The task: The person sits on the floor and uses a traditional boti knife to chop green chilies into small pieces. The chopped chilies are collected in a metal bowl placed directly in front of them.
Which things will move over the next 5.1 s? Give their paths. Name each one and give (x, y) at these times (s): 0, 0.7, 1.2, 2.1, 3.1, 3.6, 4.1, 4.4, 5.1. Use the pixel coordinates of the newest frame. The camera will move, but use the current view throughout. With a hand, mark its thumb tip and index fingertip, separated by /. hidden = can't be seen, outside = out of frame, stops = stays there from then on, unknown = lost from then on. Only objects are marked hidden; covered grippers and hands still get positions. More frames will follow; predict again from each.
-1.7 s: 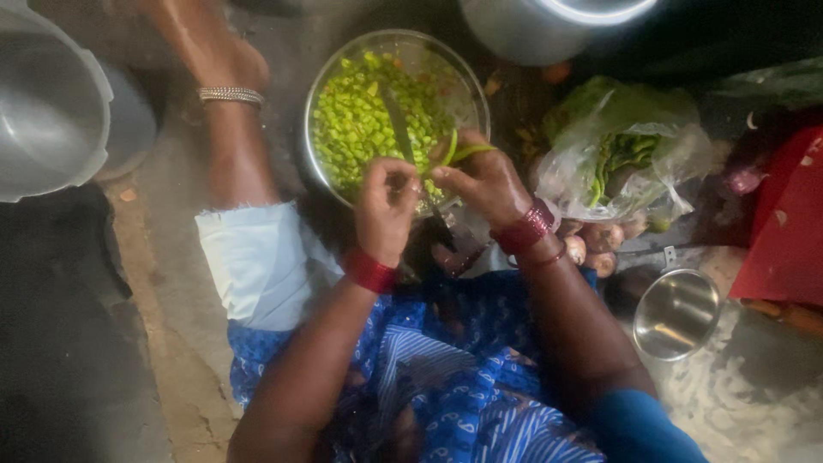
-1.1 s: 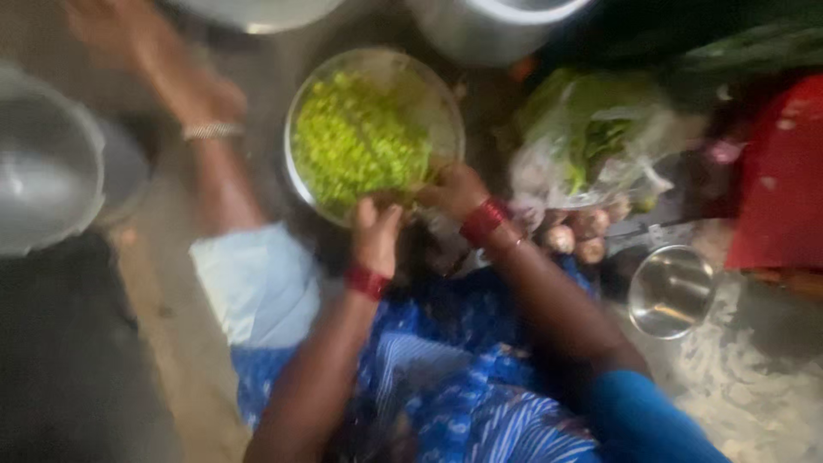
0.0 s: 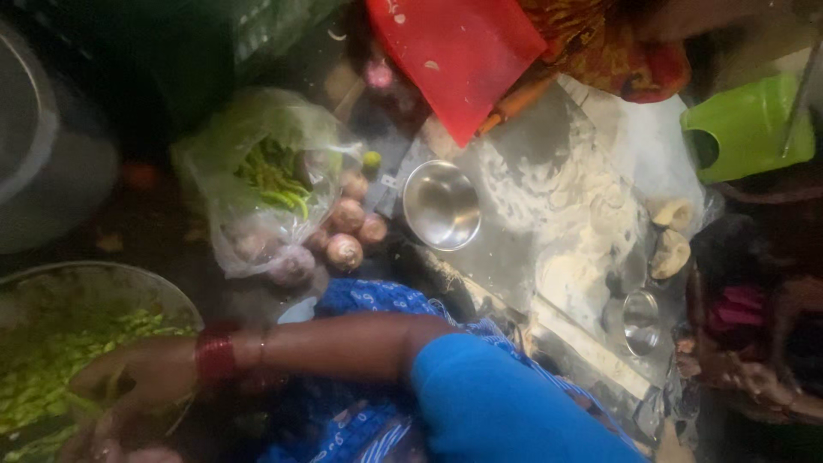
thin green chilies: (100, 404) (98, 385) (128, 363) (112, 400) (103, 421) (147, 390) (84, 404) hidden hidden
left hand: (92, 372)/(61, 368) (121, 423)/(90, 431) (138, 409)/(120, 416) (108, 431)/(90, 432) (109, 424)/(80, 429) (144, 411)/(130, 414) (86, 411)/(70, 416) (102, 413)/(88, 407) (123, 412)/(97, 416)
right hand: (108, 432)/(89, 420) (97, 403)/(63, 379) (135, 380)/(114, 357) (116, 408)/(100, 402) (109, 411)/(100, 406) (156, 375)/(149, 371) (97, 390)/(90, 381) (118, 368)/(90, 359) (131, 369)/(120, 366)

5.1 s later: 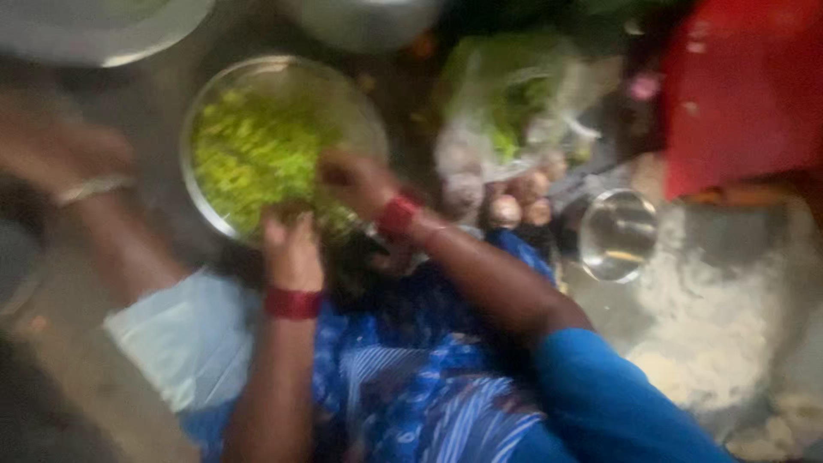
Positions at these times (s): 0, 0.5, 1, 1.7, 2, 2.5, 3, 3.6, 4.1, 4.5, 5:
plump light green chilies: hidden hidden hidden (487, 115) (360, 185) (347, 194) (345, 208) (351, 198) (342, 185) (350, 184) (330, 189)
left hand: (306, 212)/(288, 201) (259, 210)/(259, 173) (276, 204)/(269, 177) (307, 217)/(291, 199) (365, 237)/(322, 214) (334, 231)/(317, 217) (327, 233)/(309, 214) (323, 226)/(311, 212) (331, 224)/(314, 215) (339, 221)/(327, 218) (320, 222)/(305, 210)
right hand: (324, 186)/(321, 178) (515, 114)/(519, 117) (532, 131)/(533, 122) (488, 122)/(478, 114) (367, 190)/(350, 177) (349, 207)/(338, 189) (337, 222)/(334, 205) (351, 201)/(345, 190) (338, 206)/(334, 182) (346, 202)/(347, 192) (335, 210)/(326, 194)

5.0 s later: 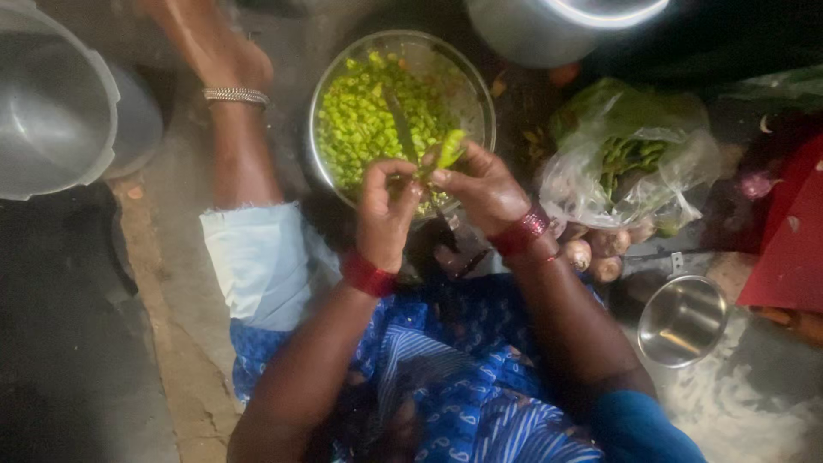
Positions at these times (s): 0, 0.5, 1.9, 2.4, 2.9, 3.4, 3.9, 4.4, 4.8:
plump light green chilies: (442, 154) (430, 170) (434, 172) (433, 174) (436, 173) (432, 191) (430, 177) (432, 196) (421, 178)
left hand: (420, 181)/(409, 165) (423, 184)/(413, 169) (423, 177)/(417, 172) (404, 182)/(412, 176) (420, 181)/(412, 169) (422, 199)/(413, 185) (427, 187)/(415, 173) (423, 206)/(412, 191) (419, 184)/(410, 169)
right hand: (439, 175)/(436, 158) (440, 169)/(435, 155) (435, 170)/(432, 160) (441, 178)/(442, 167) (432, 179)/(434, 163) (433, 191)/(432, 180) (435, 180)/(434, 169) (432, 194)/(431, 188) (435, 181)/(436, 171)

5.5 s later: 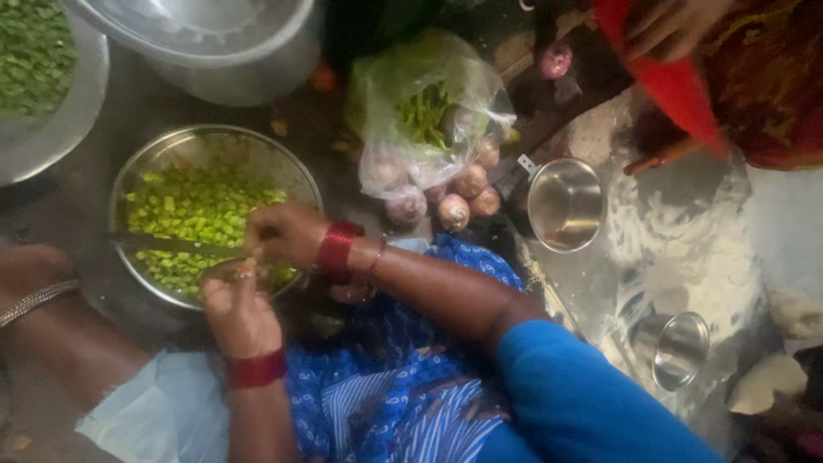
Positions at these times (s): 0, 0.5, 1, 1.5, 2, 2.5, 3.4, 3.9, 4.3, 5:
curved green chilies: hidden hidden hidden hidden hidden hidden hidden (442, 154) (266, 224) (263, 262)
clear plastic bag of chilies: (432, 116) (432, 116) (425, 116) (415, 124) (434, 141) (431, 139) (426, 146) stops
left hand: (248, 269)/(232, 267) (202, 262)/(200, 239) (166, 279)/(173, 241) (193, 273)/(195, 247) (187, 277)/(196, 252) (196, 280)/(199, 254) (195, 284)/(198, 261) (193, 291)/(188, 277) (302, 304)/(261, 283) (254, 288)/(236, 281)
right hand: (263, 250)/(257, 243) (345, 141)/(342, 126) (389, 126)/(390, 111) (451, 95)/(455, 51) (407, 197)/(407, 189) (447, 123)/(447, 123) (457, 127)/(452, 128) (448, 163)/(433, 147) (281, 228)/(261, 213) (262, 290)/(242, 272)

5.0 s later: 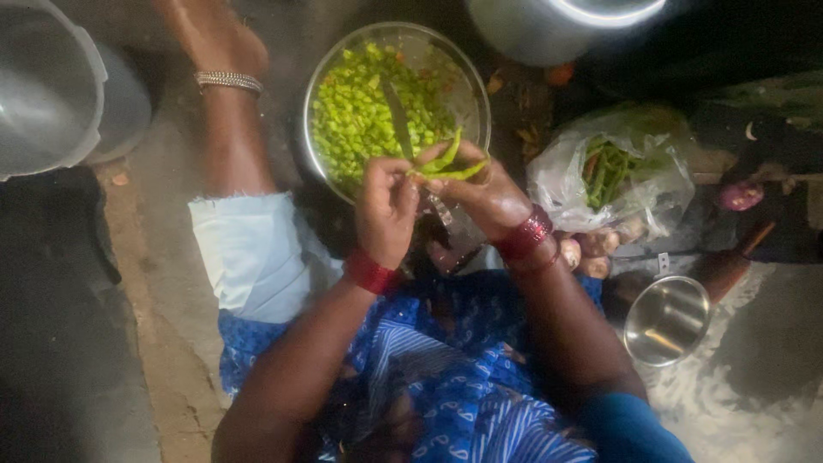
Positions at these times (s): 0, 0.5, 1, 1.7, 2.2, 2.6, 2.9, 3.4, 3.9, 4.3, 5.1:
curved green chilies: (449, 163) (455, 153) (445, 155) (439, 163) (439, 159) (437, 153) (433, 173) (423, 159) hidden hidden (417, 162)
right hand: (437, 185)/(430, 159) (442, 164)/(438, 150) (433, 173)/(433, 163) (435, 178)/(433, 165) (433, 173)/(429, 156) (434, 164)/(431, 153) (421, 182)/(424, 175) (430, 169)/(437, 137) (410, 157)/(411, 128) (416, 166)/(418, 139) (428, 169)/(429, 159)

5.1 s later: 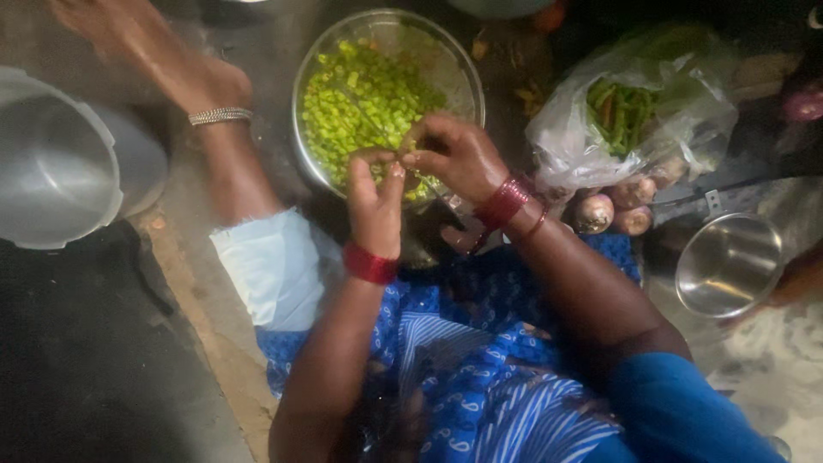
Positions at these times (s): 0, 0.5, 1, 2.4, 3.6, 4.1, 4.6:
green and orange chilies: hidden hidden hidden hidden hidden (667, 115) (564, 107)
left hand: (399, 169)/(391, 160) (410, 178)/(398, 165) (404, 170)/(395, 163) (411, 176)/(404, 164) (368, 150)/(375, 122) (372, 149)/(373, 128) (422, 169)/(424, 154)
right hand: (413, 162)/(413, 152) (419, 170)/(415, 158) (417, 156)/(418, 151) (420, 167)/(419, 159) (637, 121)/(646, 127) (655, 123)/(666, 114) (561, 131)/(549, 110)

